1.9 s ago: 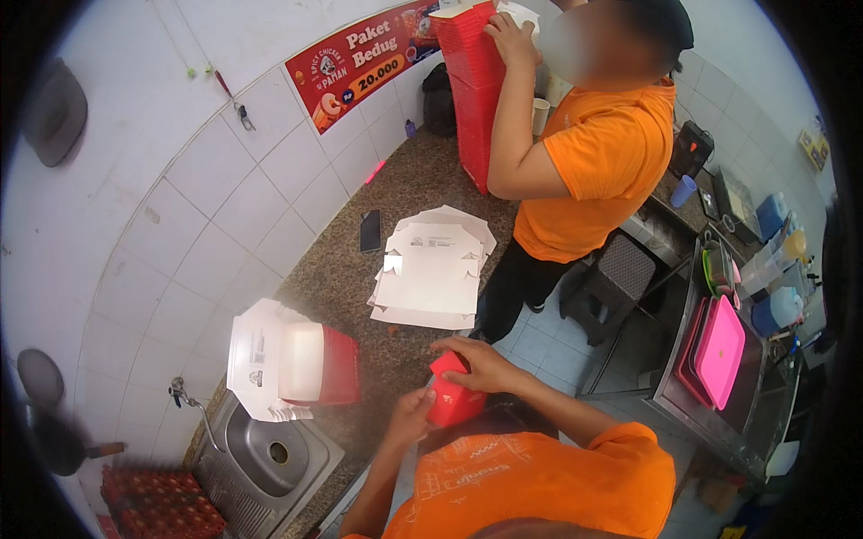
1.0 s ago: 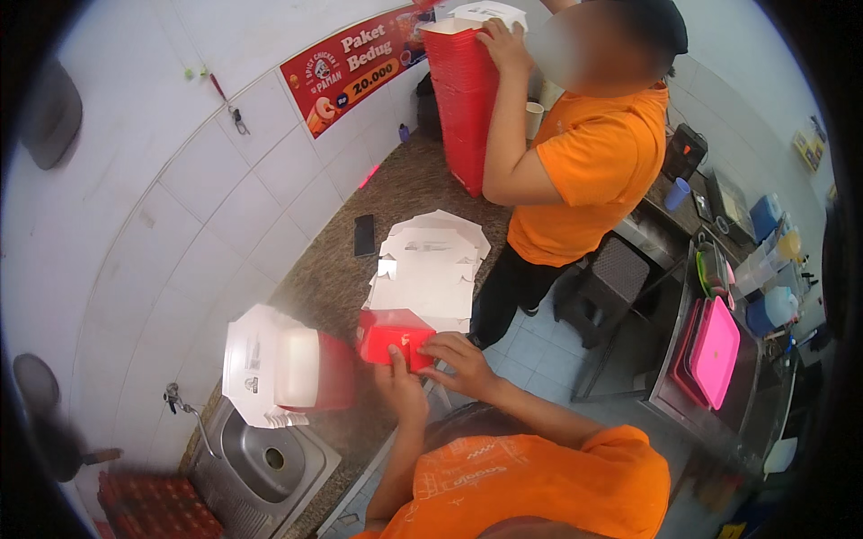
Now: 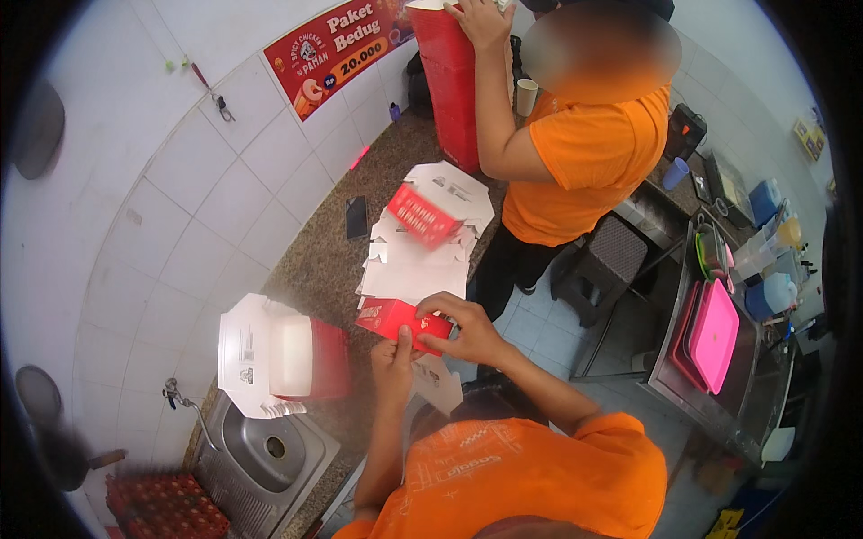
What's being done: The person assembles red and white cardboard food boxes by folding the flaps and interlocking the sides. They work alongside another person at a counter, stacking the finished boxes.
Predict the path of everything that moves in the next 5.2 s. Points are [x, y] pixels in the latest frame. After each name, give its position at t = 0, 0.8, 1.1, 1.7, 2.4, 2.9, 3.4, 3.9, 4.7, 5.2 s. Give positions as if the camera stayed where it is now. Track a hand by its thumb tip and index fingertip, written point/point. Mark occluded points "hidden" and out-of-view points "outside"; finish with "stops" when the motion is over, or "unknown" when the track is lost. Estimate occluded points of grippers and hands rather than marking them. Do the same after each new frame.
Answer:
red and white cardboard food box: [407, 334] [422, 352] [439, 373] [408, 359] [334, 359] [274, 346] [272, 359] [270, 353] [278, 349] [281, 357]
left hand: [401, 327]/[419, 341] [342, 359]/[352, 330] [401, 396]/[412, 367] [410, 398]/[401, 360] [376, 390]/[344, 366] [319, 393]/[309, 393] [320, 393]/[313, 399] [325, 392]/[295, 391] [327, 384]/[288, 386] [331, 387]/[302, 387]
right hand: [422, 347]/[422, 314] [432, 324]/[418, 297] [411, 347]/[396, 335] [418, 299]/[419, 286] [359, 338]/[359, 338] [300, 307]/[293, 297] [283, 335]/[263, 317] [303, 391]/[306, 379] [296, 393]/[297, 382] [267, 314]/[278, 303]

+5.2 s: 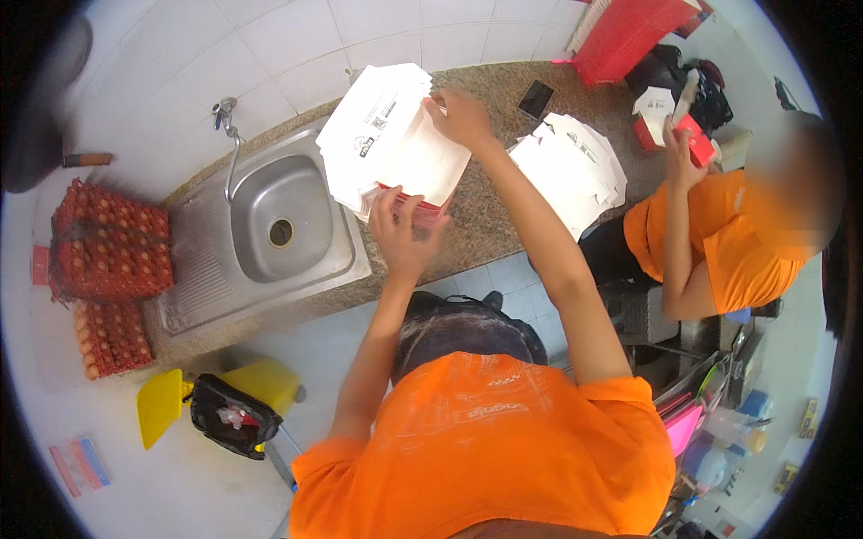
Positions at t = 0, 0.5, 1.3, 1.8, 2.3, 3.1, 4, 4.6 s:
red and white cardboard food box: [409, 151] [433, 149] [442, 150] [436, 154] [437, 155] [451, 165] [492, 156] [492, 156]
left hand: [442, 217]/[419, 195] [436, 215]/[439, 199] [433, 212]/[416, 192] [429, 211]/[416, 196] [432, 210]/[419, 198] [438, 210]/[427, 191] [429, 213]/[423, 196] [487, 248]/[480, 232]
right hand: [425, 103]/[437, 103] [418, 107]/[422, 109] [410, 112]/[415, 114] [409, 112]/[413, 113] [407, 113]/[413, 114] [426, 95]/[421, 106] [515, 197]/[530, 181] [519, 196]/[522, 191]

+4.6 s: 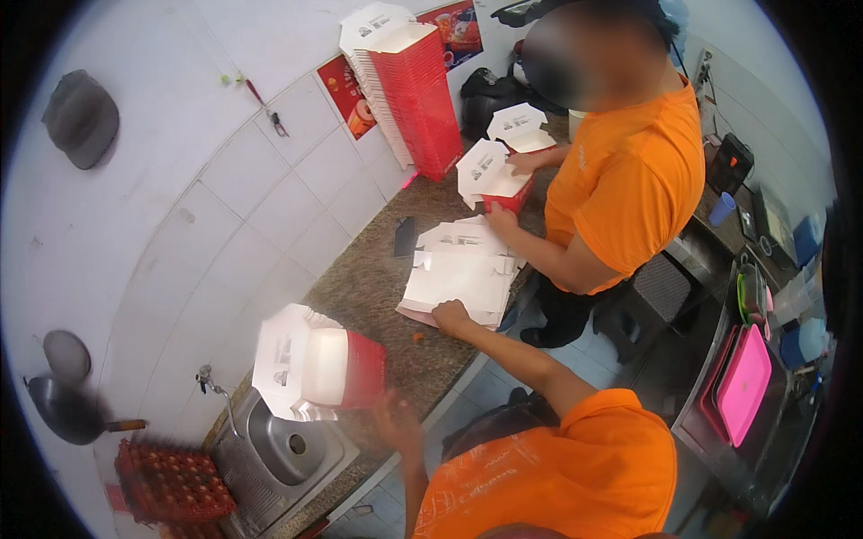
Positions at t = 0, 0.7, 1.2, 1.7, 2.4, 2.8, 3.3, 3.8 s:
red and white cardboard food box: [458, 278] [443, 245] [437, 301] [381, 333] [282, 428] [282, 432] [276, 416] [269, 416]
small piece of fried food: [418, 337] [418, 337] hidden hidden [425, 330] [400, 329] [376, 376] outside
left hand: [400, 401]/[388, 393] [444, 363]/[436, 348] [418, 350]/[406, 341] [357, 382]/[346, 375] [306, 484]/[291, 481] [303, 486]/[291, 484] [291, 466]/[277, 457] [285, 460]/[272, 450]
right hand: [441, 324]/[443, 318] [456, 269]/[454, 265] [488, 324]/[486, 311] [458, 379]/[447, 372] [430, 332]/[430, 323] [409, 338]/[405, 330] [392, 389]/[375, 364] outside

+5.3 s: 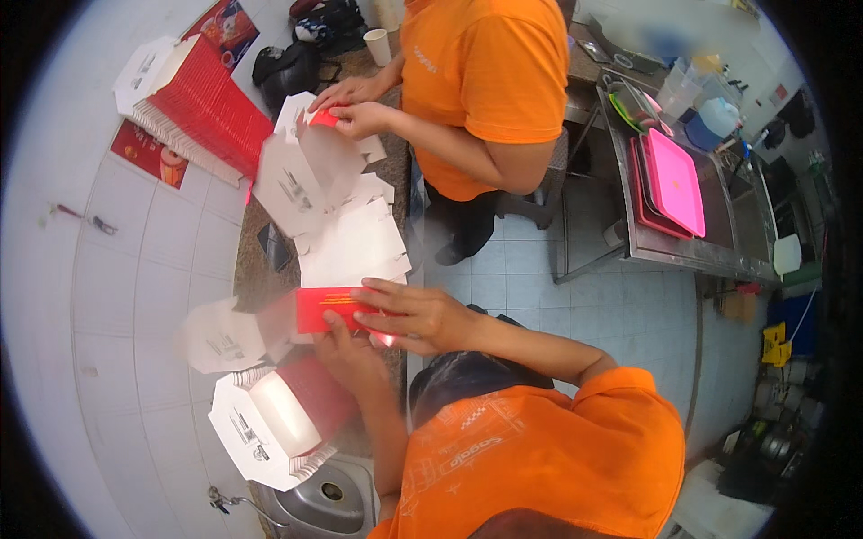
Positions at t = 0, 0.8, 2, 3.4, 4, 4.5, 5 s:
red and white cardboard food box: [313, 317] [323, 300] [396, 361] [375, 374] [408, 355] [416, 350] [441, 367]
left hand: [326, 314]/[327, 299] [342, 307]/[351, 293] [376, 366]/[372, 353] [343, 411]/[335, 374] [413, 378]/[411, 382] [425, 377]/[423, 378] [434, 370]/[448, 370]
right hand: [393, 335]/[362, 317] [388, 317]/[373, 294] [402, 352]/[386, 339] [393, 334]/[379, 301] [386, 332]/[381, 337] [385, 331]/[390, 338] [434, 369]/[417, 370]

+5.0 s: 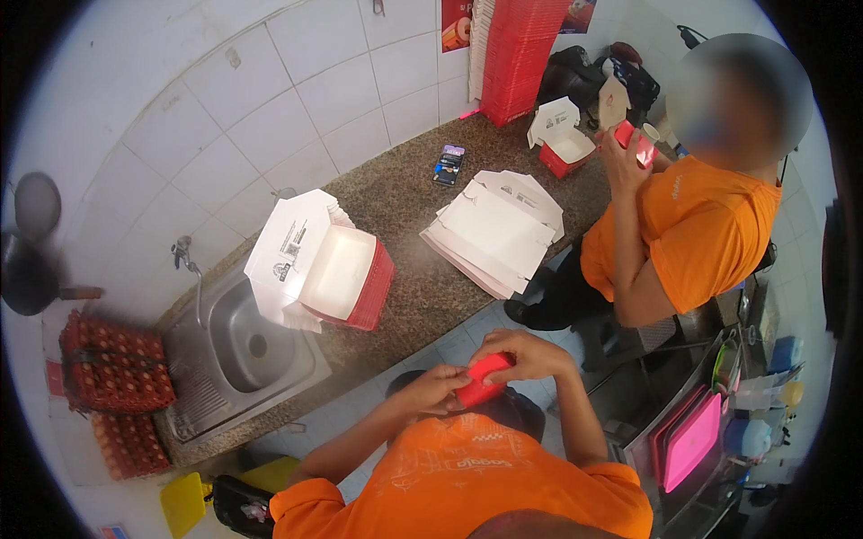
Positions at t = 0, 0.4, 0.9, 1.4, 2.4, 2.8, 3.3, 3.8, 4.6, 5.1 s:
red and white cardboard food box: [484, 379] [481, 367] [452, 289] [457, 284] [451, 308] [426, 317] [310, 272] [313, 260] [321, 262] [322, 259]
left hand: [472, 374]/[478, 384] [468, 359]/[475, 365] [450, 300]/[462, 300] [485, 295]/[496, 302] [451, 349]/[435, 287] [450, 353]/[429, 299] [345, 324]/[340, 315] [346, 321]/[335, 321] [337, 324]/[329, 326] [333, 324]/[314, 314]
right hand: [486, 375]/[475, 364] [482, 348]/[474, 340] [462, 346]/[469, 329] [493, 311]/[500, 300] [503, 279]/[515, 246] [471, 283]/[465, 271] [350, 239]/[344, 218] [355, 224]/[352, 203] [347, 233]/[338, 201] [327, 328]/[333, 311]

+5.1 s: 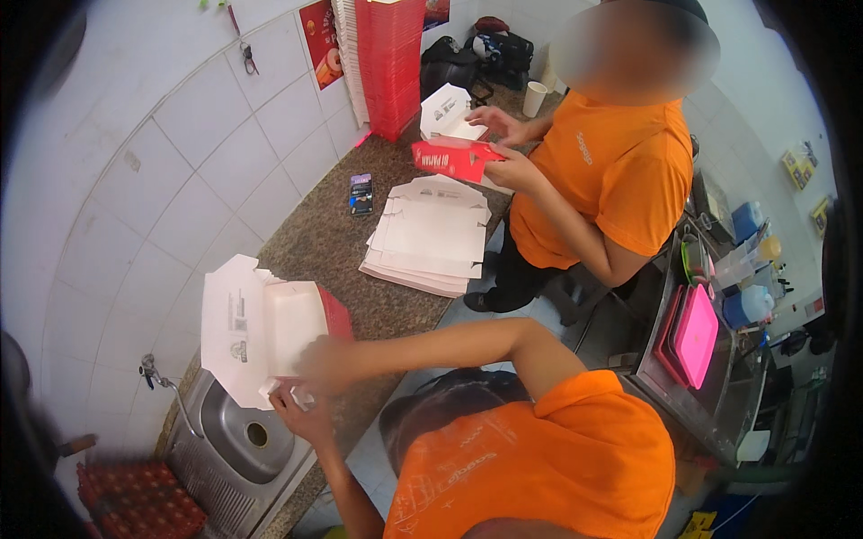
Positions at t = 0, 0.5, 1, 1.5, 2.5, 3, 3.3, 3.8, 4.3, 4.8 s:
red and white cardboard food box: [426, 239] [426, 239] [426, 239] [426, 239] [426, 239] [424, 235] [436, 190] [422, 273] [440, 257] [429, 279]
left hand: [316, 384]/[295, 382] [319, 382]/[287, 381] [337, 372]/[312, 367] [340, 371]/[332, 357] [344, 369]/[337, 357] [378, 367]/[370, 357] [427, 351]/[421, 338] [409, 319]/[399, 308] [412, 306]/[417, 295] [409, 276]/[408, 267]
right hand: [313, 390]/[311, 373] [293, 393]/[297, 386] [258, 287]/[276, 280] [267, 293]/[291, 292] [407, 277]/[416, 249] [425, 240]/[428, 237] [444, 197]/[443, 190] [461, 298]/[462, 273] [441, 339]/[429, 306] [466, 316]/[461, 291]

